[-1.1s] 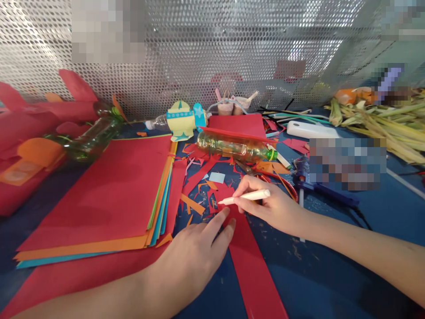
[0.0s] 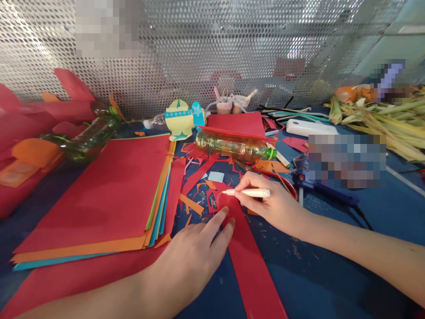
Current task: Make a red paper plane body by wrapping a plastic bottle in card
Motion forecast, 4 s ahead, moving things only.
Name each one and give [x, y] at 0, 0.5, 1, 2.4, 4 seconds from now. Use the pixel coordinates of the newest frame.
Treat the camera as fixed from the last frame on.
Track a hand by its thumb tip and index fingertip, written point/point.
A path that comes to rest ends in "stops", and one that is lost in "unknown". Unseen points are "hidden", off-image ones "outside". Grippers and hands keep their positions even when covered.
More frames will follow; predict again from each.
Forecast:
white marker pen: [247, 192] [255, 191] [259, 192] [244, 201] [258, 188]
right hand: [235, 193]/[241, 198] [243, 190]/[252, 196] [246, 193]/[256, 197] [234, 204]/[239, 208] [245, 187]/[257, 194]

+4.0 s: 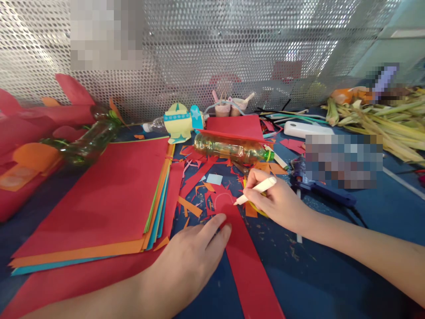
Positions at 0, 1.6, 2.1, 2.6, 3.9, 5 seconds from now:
white marker pen: [256, 191] [241, 242] [238, 231] [280, 175] hidden [287, 186]
red card strip: [244, 259] [247, 263] [247, 263] [247, 263] [212, 238] [210, 228]
scissors with yellow and red handles: [248, 176] [248, 176] [248, 176] [248, 176] [253, 163] [261, 200]
right hand: [243, 189]/[254, 196] [227, 252]/[230, 255] [233, 241]/[227, 237] [275, 187]/[269, 176] [272, 199]/[261, 191] [274, 260]/[225, 207]

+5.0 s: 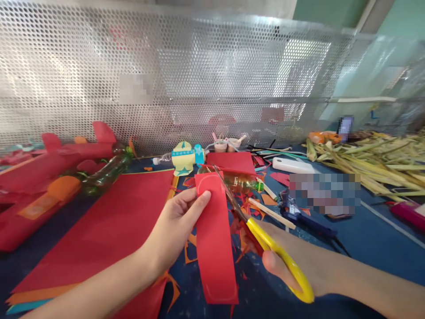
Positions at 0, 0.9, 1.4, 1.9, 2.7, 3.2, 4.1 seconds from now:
red card strip: [214, 237] [213, 239] [223, 243] [226, 236] [226, 235] [209, 241] [190, 227]
left hand: [214, 194]/[219, 194] [217, 198]/[221, 197] [218, 200]/[221, 200] [218, 201]/[223, 209] [217, 199]/[224, 208] [209, 192]/[215, 197] [205, 186]/[208, 195]
right hand: [254, 262]/[224, 232] [254, 267]/[236, 240] unknown

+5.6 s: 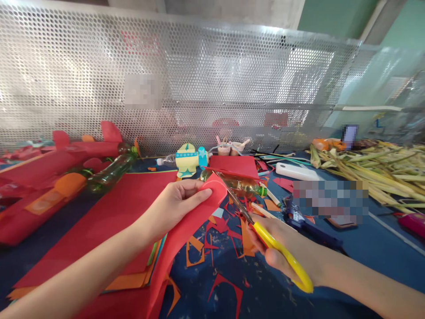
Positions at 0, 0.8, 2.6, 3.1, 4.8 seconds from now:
red card strip: [181, 232] [181, 224] [185, 204] [187, 211] [184, 203]
scissors with yellow and red handles: [256, 228] [256, 226] [249, 247] [251, 251] [250, 242]
left hand: [215, 192]/[214, 198] [213, 193]/[214, 196] [211, 200]/[210, 219] [215, 206]/[216, 229] [205, 196]/[205, 206]
right hand: [250, 258]/[261, 250] [244, 249]/[258, 246] [266, 286]/[252, 268] [271, 293]/[249, 274] [256, 270]/[256, 263]

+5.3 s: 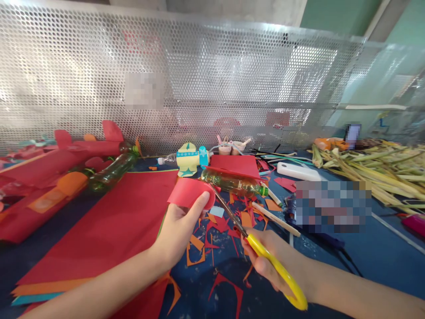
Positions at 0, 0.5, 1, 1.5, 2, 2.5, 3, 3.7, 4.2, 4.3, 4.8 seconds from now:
red card strip: [188, 193] [189, 192] [190, 185] [190, 185] [192, 187] [196, 190] [197, 190] [197, 189] [204, 193] [211, 199] [228, 216]
scissors with yellow and red handles: [250, 239] [249, 238] [250, 238] [250, 238] [254, 242] [254, 241] [253, 239] [250, 236] [254, 233] [258, 224] [267, 212]
left hand: [205, 193]/[206, 201] [205, 191]/[206, 199] [201, 188]/[204, 191] [203, 186]/[204, 189] [205, 188]/[207, 194] [212, 193]/[214, 195] [211, 193]/[212, 192] [213, 192]/[212, 197] [221, 200]/[220, 202] [229, 210]/[227, 209] [227, 206]/[235, 213]
right hand: [254, 266]/[256, 261] [253, 266]/[256, 260] [251, 265]/[257, 259] [251, 263]/[256, 259] [265, 273]/[259, 265] [267, 270]/[259, 264] [260, 266]/[261, 262] [252, 261]/[257, 258] [253, 256]/[258, 254] [244, 252]/[252, 246] [240, 235]/[253, 230]

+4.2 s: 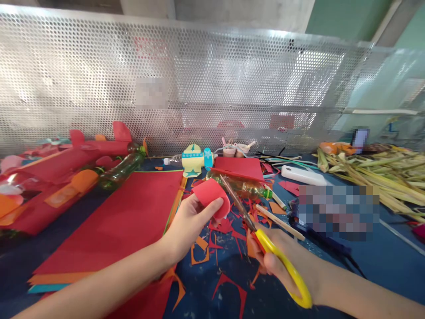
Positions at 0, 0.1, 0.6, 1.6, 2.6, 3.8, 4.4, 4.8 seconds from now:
red card strip: [210, 193] [216, 199] [233, 216] [231, 186] [226, 191] [230, 238] [226, 238] [226, 238]
scissors with yellow and red handles: [258, 234] [263, 225] [272, 213] [276, 198] [277, 192] [271, 254] [270, 252] [270, 247]
left hand: [226, 200]/[225, 202] [234, 210]/[232, 210] [232, 206]/[240, 214] [214, 186]/[213, 181] [204, 177]/[201, 176] [230, 204]/[228, 206] stops
right hand: [258, 255]/[262, 255] [249, 251]/[256, 246] [244, 235]/[257, 231] [254, 210]/[258, 210] [255, 201]/[265, 205] [272, 286]/[236, 260] [268, 289]/[240, 258] [266, 277]/[247, 260]

